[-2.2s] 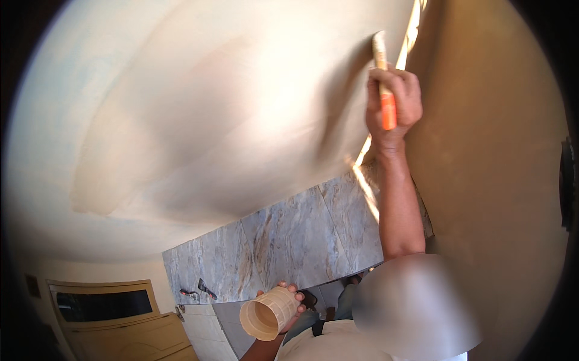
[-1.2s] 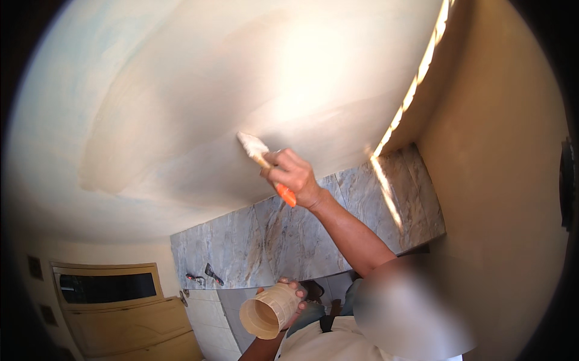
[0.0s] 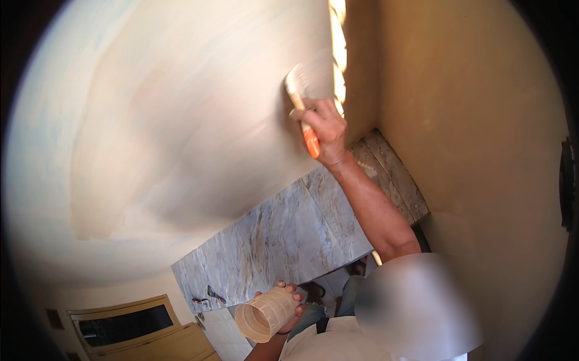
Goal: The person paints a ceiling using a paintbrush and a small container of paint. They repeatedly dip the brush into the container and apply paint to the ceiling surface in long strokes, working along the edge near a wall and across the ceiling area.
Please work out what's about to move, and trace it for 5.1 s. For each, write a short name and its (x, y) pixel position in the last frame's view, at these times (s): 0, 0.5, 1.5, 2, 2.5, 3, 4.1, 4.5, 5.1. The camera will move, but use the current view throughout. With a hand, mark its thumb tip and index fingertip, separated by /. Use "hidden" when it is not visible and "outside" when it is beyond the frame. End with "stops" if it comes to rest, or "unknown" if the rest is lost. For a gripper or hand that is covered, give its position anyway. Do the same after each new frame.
paintbrush with orange-tipped handle: (301, 110) (360, 60) (230, 71) (173, 155) (201, 57) (261, 15) (261, 160) (384, 99) (282, 145)
beige plastic paint cup: (267, 314) (264, 314) (258, 318) (255, 321) (251, 326) (248, 324) (255, 321) (257, 319) (244, 322)
left hand: (256, 294)/(279, 285) (252, 295)/(275, 285) (246, 298)/(266, 290) (241, 304)/(259, 295) (238, 309)/(253, 302) (235, 307)/(252, 299) (246, 301)/(267, 292) (249, 300)/(270, 291) (234, 305)/(252, 297)
right hand: (304, 119)/(301, 115) (347, 67)/(345, 62) (236, 83)/(230, 78) (184, 157)/(172, 156) (195, 74)/(180, 70) (252, 21)/(254, 17) (264, 167)/(260, 163) (367, 100)/(368, 99) (280, 150)/(278, 149)

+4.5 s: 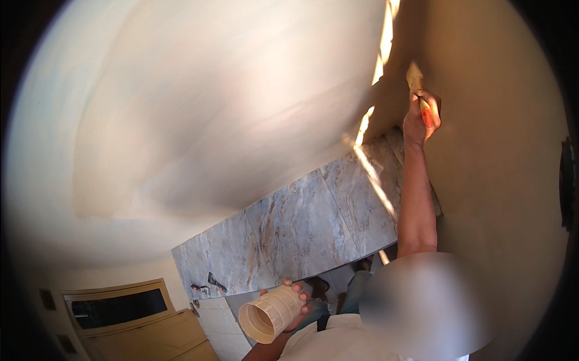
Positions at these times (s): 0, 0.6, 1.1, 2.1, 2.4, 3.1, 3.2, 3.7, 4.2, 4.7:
paintbrush with orange-tipped handle: (420, 94) (316, 126) (196, 191) (249, 71) (146, 182) (122, 152) (119, 180) (207, 53) (183, 226) (259, 242)
beige plastic paint cup: (270, 313) (252, 315) (229, 317) (220, 308) (219, 307) (217, 308) (217, 308) (213, 315) (202, 318) (202, 324)
left hand: (261, 292)/(286, 283) (243, 296)/(264, 289) (221, 300)/(236, 294) (212, 291)/(224, 287) (210, 290)/(221, 286) (209, 293)/(219, 288) (208, 292)/(219, 288) (204, 300)/(214, 296) (194, 305)/(202, 301) (196, 314)/(200, 304)
right hand: (403, 93)/(405, 92) (313, 132)/(312, 130) (203, 193)/(197, 192) (243, 72)/(234, 71) (150, 179)/(140, 181) (134, 158)/(120, 161) (125, 177)/(116, 184) (206, 58)/(195, 58) (183, 225)/(185, 223) (272, 243)/(274, 239)

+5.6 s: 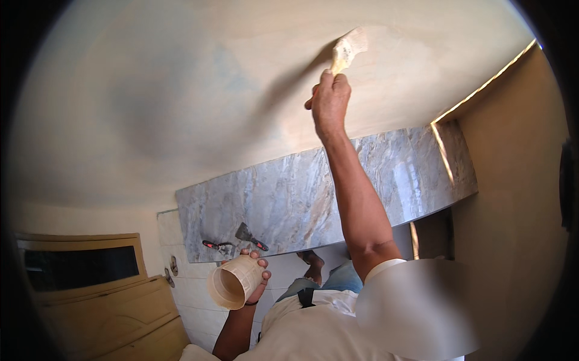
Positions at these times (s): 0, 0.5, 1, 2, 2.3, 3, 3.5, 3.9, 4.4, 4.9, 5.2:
paintbrush with orange-tipped handle: (337, 66) (387, 87) (280, 115) (376, 90) (410, 81) (397, 63) (411, 52) (321, 50) (384, 30) (317, 18) (310, 84)
beige plastic paint cup: (236, 282) (253, 284) (253, 282) (252, 288) (258, 289) (259, 288) (256, 277) (264, 275) (251, 280) (232, 277) (232, 277)
left hand: (223, 262)/(243, 253) (240, 262)/(263, 252) (239, 260)/(262, 250) (240, 268)/(263, 258) (246, 268)/(268, 257) (246, 267)/(269, 257) (246, 256)/(268, 246) (258, 255)/(279, 244) (240, 262)/(260, 251) (219, 260)/(237, 251) (219, 260)/(237, 251)
right hand: (327, 71)/(319, 82) (373, 94)/(375, 98) (291, 126)/(293, 118) (385, 95)/(378, 90) (405, 84)/(408, 81) (389, 67)/(394, 65) (424, 59)/(416, 56) (324, 68)/(327, 66) (378, 44)/(382, 43) (309, 46)/(318, 39) (305, 103)/(309, 97)

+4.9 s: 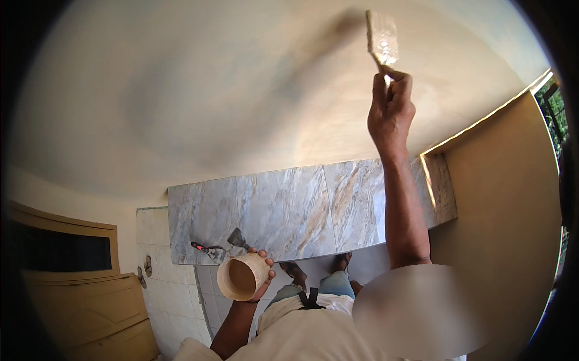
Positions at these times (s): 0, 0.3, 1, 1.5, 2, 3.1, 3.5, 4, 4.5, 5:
paintbrush with orange-tipped handle: (385, 61) (344, 107) (371, 85) (408, 62) (343, 165) (317, 145) (336, 154) (433, 54) (356, 129) (346, 164)
beige plastic paint cup: (243, 276) (242, 276) (241, 272) (233, 272) (239, 277) (230, 285) (235, 281) (251, 268) (265, 282) (288, 279)
left hand: (231, 259)/(252, 250) (229, 259)/(250, 251) (229, 254)/(248, 247) (221, 256)/(239, 248) (233, 263)/(247, 250) (218, 269)/(235, 259) (223, 265)/(242, 255) (239, 248)/(258, 241) (253, 264)/(272, 254) (274, 261)/(294, 250)
right hand: (373, 81)/(380, 78) (337, 123)/(341, 118) (378, 87)/(379, 86) (407, 72)/(398, 78) (342, 165)/(342, 174) (316, 153)/(316, 162) (337, 155)/(333, 162) (442, 50)/(428, 64) (354, 137)/(350, 146) (349, 167)/(346, 175)

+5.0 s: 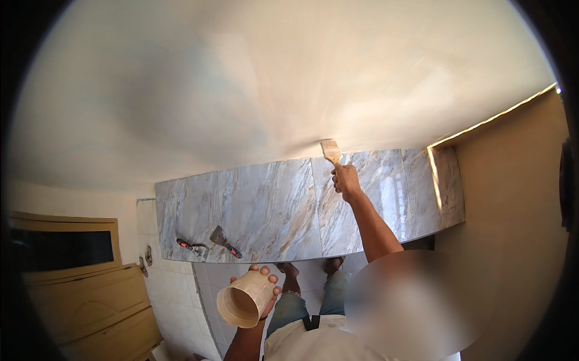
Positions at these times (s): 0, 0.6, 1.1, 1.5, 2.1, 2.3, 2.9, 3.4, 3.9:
paintbrush with orange-tipped handle: (335, 160) (486, 33) (405, 115) (485, 62) (350, 107) outside (291, 155) (333, 71) (316, 251)
beige plastic paint cup: (245, 299) (241, 291) (232, 296) (234, 290) (229, 294) (219, 289) (192, 290) (199, 287) (207, 292)
left hand: (232, 277)/(254, 268) (227, 271)/(250, 264) (219, 276)/(242, 270) (220, 270)/(242, 261) (215, 273)/(238, 267) (204, 268)/(224, 263) (180, 274)/(195, 265) (187, 266)/(202, 261) (196, 277)/(213, 269)
right hand: (338, 163)/(334, 173) (491, 49)/(468, 55) (411, 119)/(405, 132) (489, 79)/(472, 90) (355, 113)/(348, 125) (360, 21)/(335, 55) (292, 154)/(288, 167) (338, 116)/(326, 111) (311, 263)/(313, 248)

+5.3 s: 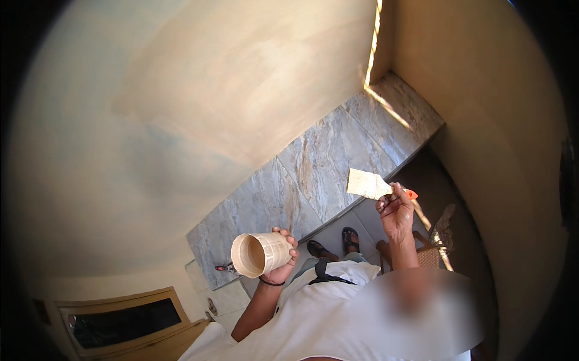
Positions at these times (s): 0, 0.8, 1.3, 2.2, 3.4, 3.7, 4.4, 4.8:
paintbrush with orange-tipped handle: (382, 188) (350, 186) (320, 187) (196, 242) (204, 248) (199, 240) (205, 248) (205, 246)
beige plastic paint cup: (261, 254) (261, 245) (263, 236) (248, 231) (236, 241) (235, 237) (238, 235) (240, 236)
left hand: (261, 240)/(274, 229) (252, 240)/(268, 229) (248, 235)/(264, 220) (227, 231)/(236, 220) (216, 238)/(223, 228) (216, 235)/(225, 225) (220, 236)/(227, 227) (222, 237)/(229, 227)
right hand: (399, 185)/(392, 186) (365, 183)/(363, 181) (339, 181)/(338, 175) (198, 244)/(193, 232) (207, 251)/(202, 247) (200, 242)/(197, 234) (207, 249)/(200, 246) (206, 250)/(201, 246)

